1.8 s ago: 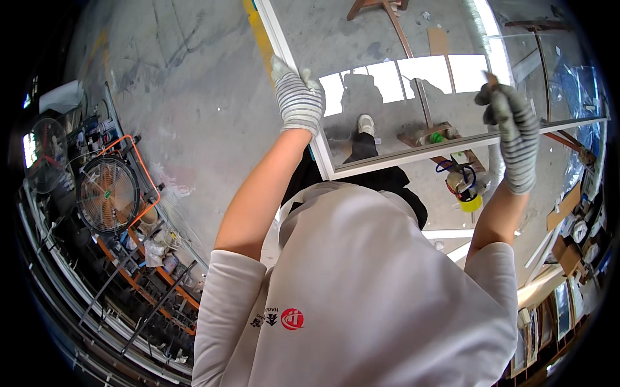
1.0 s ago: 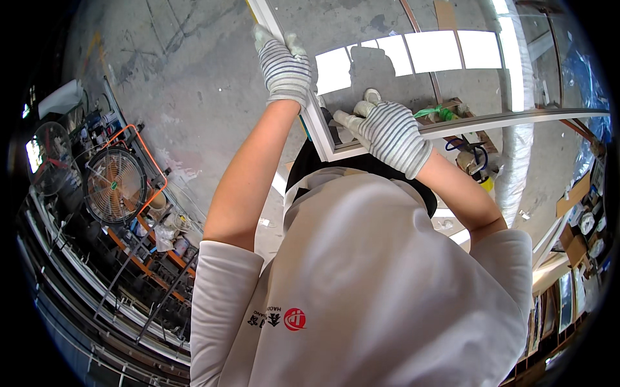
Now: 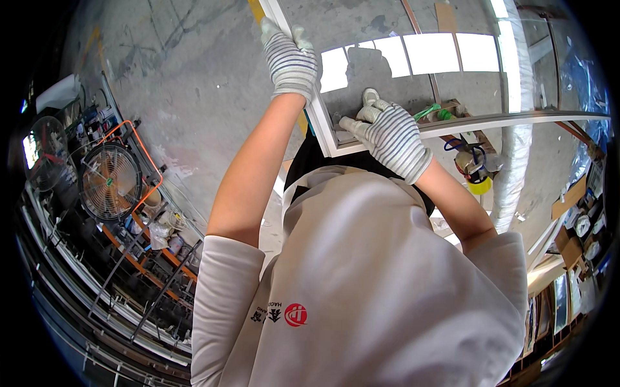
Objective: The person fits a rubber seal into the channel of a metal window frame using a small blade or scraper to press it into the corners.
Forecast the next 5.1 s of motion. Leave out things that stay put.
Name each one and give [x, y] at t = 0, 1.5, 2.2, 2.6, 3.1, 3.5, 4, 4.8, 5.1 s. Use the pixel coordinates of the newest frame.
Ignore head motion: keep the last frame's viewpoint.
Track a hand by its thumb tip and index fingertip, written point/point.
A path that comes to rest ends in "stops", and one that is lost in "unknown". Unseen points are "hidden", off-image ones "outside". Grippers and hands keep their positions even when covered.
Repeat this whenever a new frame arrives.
left hand: [290, 20]/[281, 18] [297, 28]/[277, 21] [300, 27]/[277, 17] [297, 27]/[274, 18] [299, 27]/[272, 16] [295, 28]/[271, 17] [298, 26]/[275, 16] stops
right hand: [363, 130]/[344, 118] [366, 134]/[351, 131] [363, 141]/[353, 140] [361, 139]/[354, 133] [349, 141]/[349, 131] [343, 129]/[346, 120] [354, 131]/[354, 125] [355, 132]/[358, 130] [354, 138]/[355, 132]

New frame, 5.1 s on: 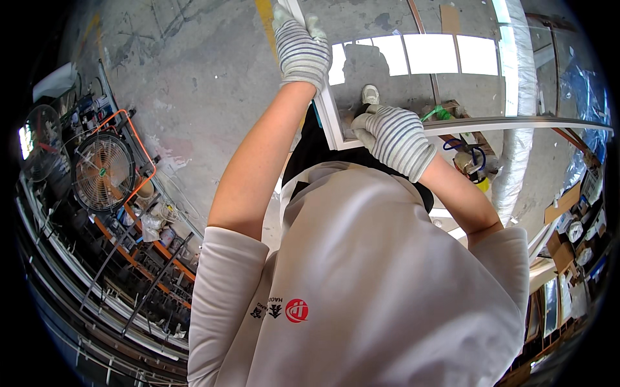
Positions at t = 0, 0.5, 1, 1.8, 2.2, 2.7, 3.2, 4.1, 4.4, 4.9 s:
small scraper blade with green handle: [427, 116] [428, 117] [431, 114] [427, 103] [424, 105] [428, 113] [420, 100] [422, 101] [421, 95] [429, 94]
right hand: [360, 132]/[361, 126] [360, 128]/[364, 127] [365, 131]/[366, 128] [363, 130]/[360, 125] [358, 131]/[359, 126] [360, 130]/[360, 126] [358, 124]/[359, 124] [357, 126]/[361, 127] [364, 127]/[363, 124] [360, 118]/[356, 111]

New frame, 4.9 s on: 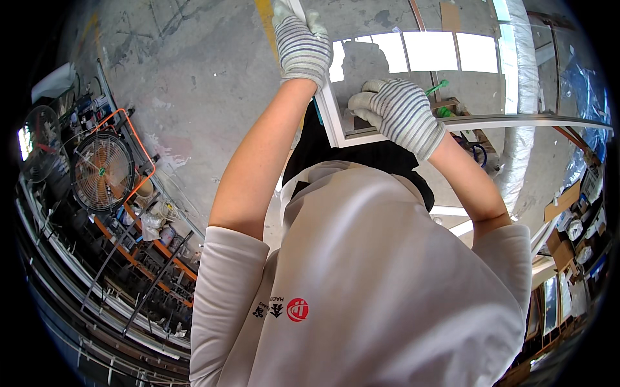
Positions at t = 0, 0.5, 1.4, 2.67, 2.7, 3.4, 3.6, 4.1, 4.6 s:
small scraper blade with green handle: [431, 91] [428, 96] [432, 99] [430, 108] [430, 108] [433, 106] [436, 107] [429, 109] [431, 106]
right hand: [361, 115]/[357, 108] [360, 120]/[354, 115] [366, 121]/[360, 117] [362, 119]/[356, 112] [361, 120]/[355, 113] [369, 122]/[366, 117] [373, 125]/[369, 118] [359, 125]/[357, 123] [366, 128]/[368, 126]

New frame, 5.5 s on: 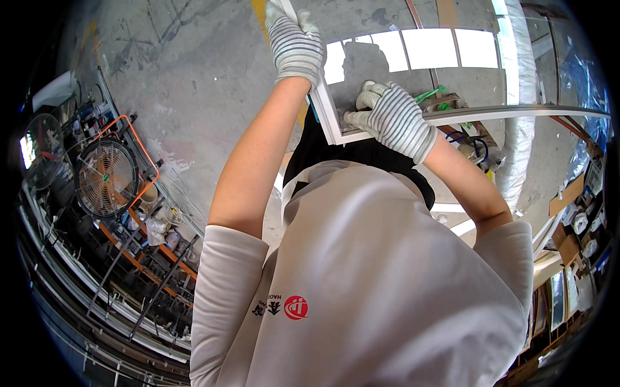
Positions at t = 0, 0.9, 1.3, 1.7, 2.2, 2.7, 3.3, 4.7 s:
small scraper blade with green handle: [423, 97] [423, 93] [447, 97] [456, 104] [462, 108] [434, 106] [422, 92] [448, 95]
left hand: [304, 12]/[280, 0] [303, 13]/[282, 6] [340, 44]/[321, 15] [343, 104]/[333, 92] [339, 110]/[338, 112] [274, 86]/[239, 46] [320, 115]/[287, 80] [334, 129]/[344, 111]
right hand: [361, 122]/[350, 119] [358, 123]/[357, 118] [383, 118]/[381, 112] [390, 106]/[388, 99] [395, 105]/[391, 98] [366, 120]/[367, 115] [357, 121]/[358, 115] [384, 121]/[382, 112]

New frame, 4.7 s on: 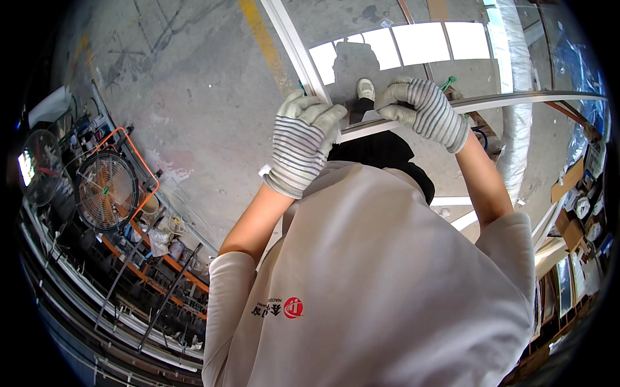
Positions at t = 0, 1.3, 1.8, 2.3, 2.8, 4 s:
small scraper blade with green handle: [445, 86] [421, 76] [452, 89] [469, 110] [418, 146] [363, 141]
left hand: [333, 127]/[342, 108] [323, 130]/[325, 114] [349, 119]/[350, 106] [290, 133]/[300, 122] [374, 38]/[378, 10] [345, 175]/[334, 167]
right hand: [383, 115]/[380, 107] [364, 117]/[356, 113] [388, 113]/[384, 104] [438, 154]/[433, 147] [429, 138]/[425, 130] [381, 149]/[379, 136]

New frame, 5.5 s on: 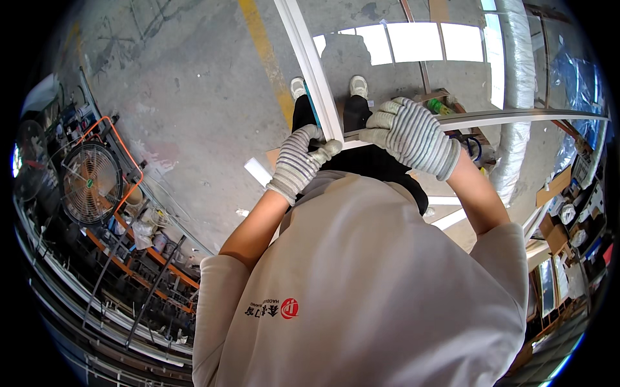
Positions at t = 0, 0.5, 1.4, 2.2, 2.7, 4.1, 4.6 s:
small scraper blade with green handle: [353, 134] [352, 134] [382, 119] [364, 120] [367, 122] [361, 146] [389, 136]
left hand: [333, 146]/[327, 142] [336, 146]/[327, 142] [363, 157]/[364, 133] [325, 138]/[319, 109] [334, 137]/[334, 116] [327, 135]/[327, 120] [351, 121]/[353, 118]
right hand: [377, 140]/[370, 135] [371, 137]/[359, 128] [396, 122]/[393, 112] [382, 125]/[375, 113] [384, 120]/[376, 110] [375, 145]/[375, 137] [404, 136]/[402, 127]

